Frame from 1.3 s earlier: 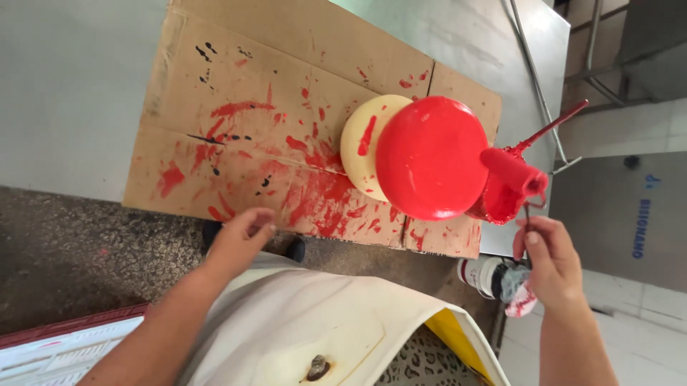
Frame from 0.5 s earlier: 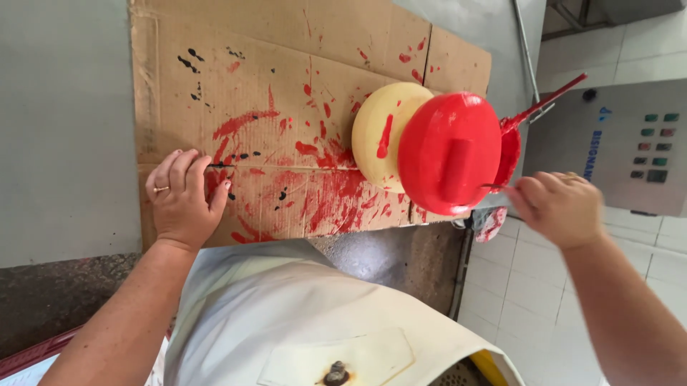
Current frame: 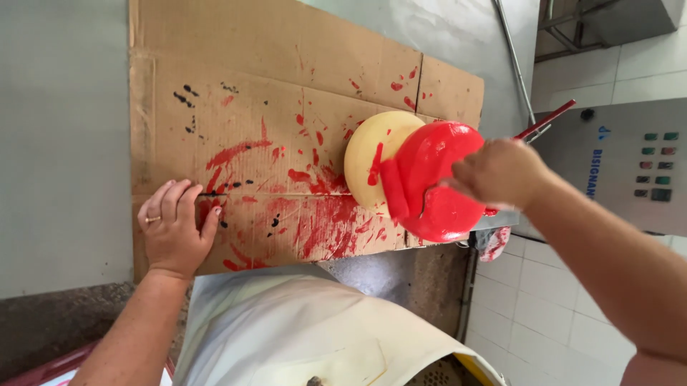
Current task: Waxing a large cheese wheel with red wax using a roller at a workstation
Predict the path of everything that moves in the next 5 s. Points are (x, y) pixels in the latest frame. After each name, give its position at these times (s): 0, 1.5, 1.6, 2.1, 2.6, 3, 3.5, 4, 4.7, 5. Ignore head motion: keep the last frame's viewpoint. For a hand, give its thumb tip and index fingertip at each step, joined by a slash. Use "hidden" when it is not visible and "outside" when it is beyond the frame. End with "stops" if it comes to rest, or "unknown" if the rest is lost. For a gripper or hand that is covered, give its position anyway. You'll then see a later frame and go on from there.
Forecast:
small red wax roller: (401, 206) (418, 195) (441, 210) (396, 215) (403, 209) (443, 272) (384, 189) (420, 246) (521, 229) (513, 209)
left hand: (217, 208)/(199, 188) (217, 204)/(196, 183) (216, 205)/(194, 183) (219, 210)/(197, 185) (219, 209)/(197, 185) (214, 208)/(195, 186) (219, 210)/(195, 185) (223, 211)/(201, 186) (242, 210)/(215, 189) (329, 237)/(331, 225)
right hand: (448, 181)/(474, 179) (458, 211)/(481, 224) (478, 231)/(502, 244) (436, 236)/(456, 249) (442, 233)/(446, 244) (483, 296)/(478, 292) (386, 225)/(379, 260) (420, 273)/(410, 299) (507, 255)/(494, 264) (493, 237)/(495, 221)

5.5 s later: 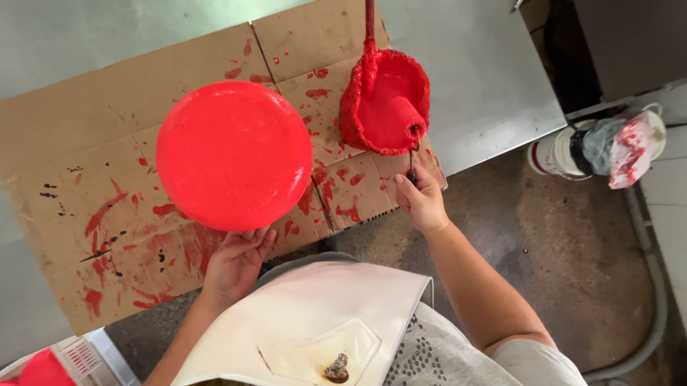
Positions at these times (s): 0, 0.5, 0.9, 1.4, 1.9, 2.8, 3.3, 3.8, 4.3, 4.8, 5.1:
small red wax roller: (411, 127) (369, 158) (354, 190) (307, 131) (250, 219) (258, 66) (369, 168) (417, 136) (400, 143) stops
left hand: (255, 242)/(250, 225) (158, 220)/(178, 229) (102, 164)/(153, 146) (102, 151)/(154, 142) (101, 176)/(149, 161) (62, 241)/(120, 226) (78, 232)/(130, 218) (94, 249)/(142, 228) (88, 247)/(137, 229) (67, 181)/(124, 169) (66, 148)/(130, 153)
right hand: (400, 177)/(401, 182) (381, 197)/(381, 195) (386, 220)/(383, 215) (340, 174)/(331, 175) (301, 235)/(297, 233) (299, 109)/(300, 126) (388, 207)/(380, 212) (409, 174)/(399, 190) (401, 179)/(391, 191) (412, 189)/(419, 175) (343, 150)/(327, 140)

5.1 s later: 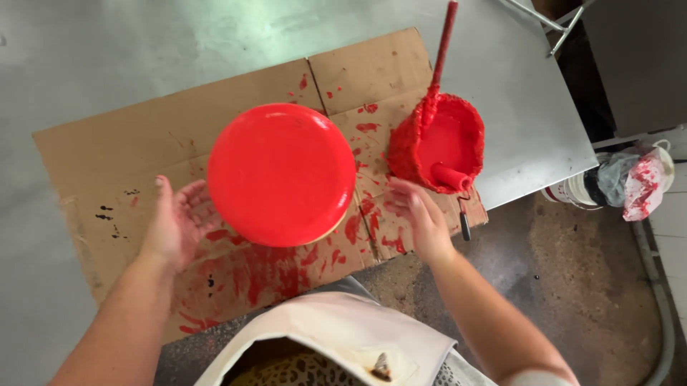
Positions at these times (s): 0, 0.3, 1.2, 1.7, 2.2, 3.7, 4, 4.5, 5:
large red waxed cheese wheel: (281, 174) (281, 174) (281, 185) (179, 252) outside outside outside outside outside
left hand: (153, 181)/(204, 184) (177, 200)/(229, 212) (167, 222)/(228, 196) (92, 296)/(159, 258) outside outside outside outside outside
right hand: (416, 191)/(395, 179) (360, 102)/(333, 127) (330, 104)/(312, 134) unknown

